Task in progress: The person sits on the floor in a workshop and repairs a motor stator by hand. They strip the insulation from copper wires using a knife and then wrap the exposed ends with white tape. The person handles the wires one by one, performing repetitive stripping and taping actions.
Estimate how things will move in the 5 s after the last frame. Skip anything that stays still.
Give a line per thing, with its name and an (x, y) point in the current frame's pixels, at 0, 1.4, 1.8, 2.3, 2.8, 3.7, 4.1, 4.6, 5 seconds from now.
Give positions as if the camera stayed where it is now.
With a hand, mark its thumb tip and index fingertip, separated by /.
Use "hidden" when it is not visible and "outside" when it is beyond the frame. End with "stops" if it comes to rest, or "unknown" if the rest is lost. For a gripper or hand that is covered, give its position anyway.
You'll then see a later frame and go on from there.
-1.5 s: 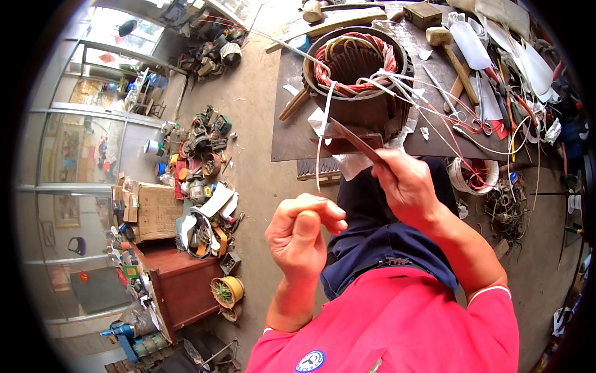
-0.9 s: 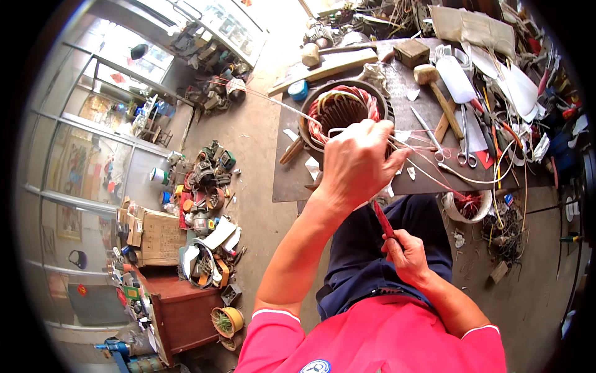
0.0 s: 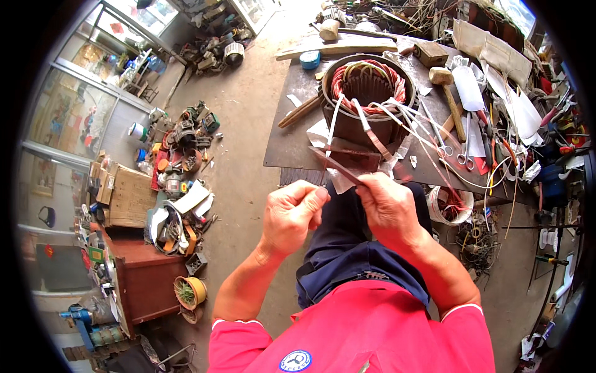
knife with reddish handle: (349, 175) (347, 168) (343, 150) (348, 171) (337, 153) (344, 158) (347, 155) (356, 200) (345, 164)
white-sleeved copper lead wire: (330, 140) (336, 131) (333, 134) (334, 139) (331, 138) (338, 139) (336, 140) (338, 138) (348, 135)
left hand: (322, 187)/(324, 199) (329, 209)/(335, 199) (313, 182)/(322, 191) (339, 202)/(331, 199) (301, 185)/(316, 193) (341, 205)/(338, 202) (329, 211)/(327, 205) (310, 190)/(322, 194) (305, 192)/(325, 196)
right hand: (360, 189)/(362, 185) (331, 173)/(332, 175) (347, 171)/(346, 176) (372, 184)/(369, 180) (348, 171)/(350, 166) (367, 173)/(371, 171) (370, 176)/(373, 173) (359, 218)/(366, 206) (342, 189)/(336, 187)

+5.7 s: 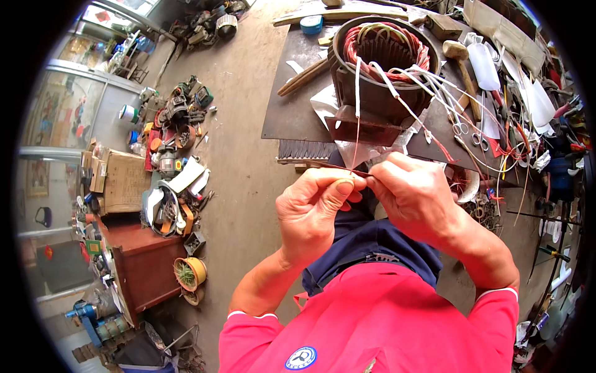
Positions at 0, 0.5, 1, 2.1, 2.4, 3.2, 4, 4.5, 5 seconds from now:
knife with reddish handle: (359, 173) hidden hidden (337, 193) (333, 157) (321, 160) (356, 162) (374, 163) (364, 167)
white-sleeved copper lead wire: (358, 110) (362, 111) (362, 110) (344, 47) (334, 71) (341, 96) (347, 105) (352, 110) (352, 110)
left hand: (346, 183)/(351, 178) (365, 189)/(364, 183) (359, 194)/(359, 191) (242, 53)/(263, 41) (241, 105)/(265, 94) (279, 158)/(302, 163) (338, 181)/(333, 179) (348, 197)/(347, 191) (345, 194)/(341, 191)
right hand: (379, 164)/(390, 168) (396, 152)/(400, 154) (399, 148)/(407, 152) (343, 217)/(342, 202) (336, 168)/(322, 160) (339, 158)/(341, 153) (374, 161)/(379, 158) (394, 185)/(400, 171) (390, 162)/(393, 162)

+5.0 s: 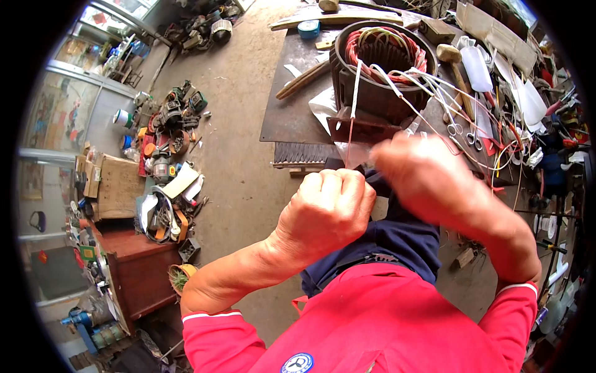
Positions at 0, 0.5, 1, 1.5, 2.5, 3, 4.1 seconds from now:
knife with reddish handle: (369, 164) (360, 168) (367, 115) (388, 126) (353, 104) (363, 106) (425, 191)
white-sleeved copper lead wire: (354, 110) (355, 110) (371, 98) (359, 107) (344, 87) (350, 94) hidden
left hand: (348, 191)/(345, 189) (345, 195)/(347, 187) (334, 163)/(343, 166) (359, 186)/(359, 183) (276, 132)/(303, 136) (300, 156)/(315, 163) (441, 76)/(437, 72)
right hand: (391, 159)/(394, 159) (381, 166)/(383, 167) (360, 150)/(352, 147) (399, 140)/(407, 141) (331, 137)/(326, 128) (355, 140)/(356, 139) (417, 200)/(412, 199)

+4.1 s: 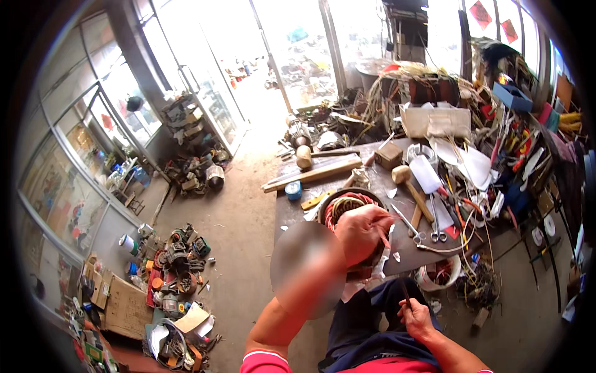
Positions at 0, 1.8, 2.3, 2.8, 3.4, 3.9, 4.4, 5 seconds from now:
knife with reddish handle: (406, 295) (409, 237) stops
bunch of white-sleeved lead wires: (384, 235) (347, 213) stops
left hand: (389, 220)/(386, 218) (471, 305)/(474, 295) (473, 305)/(475, 298) (473, 321)/(474, 305) (464, 332)/(464, 294) (502, 298)/(486, 245) (464, 279)/(474, 282) (456, 321)/(454, 317)

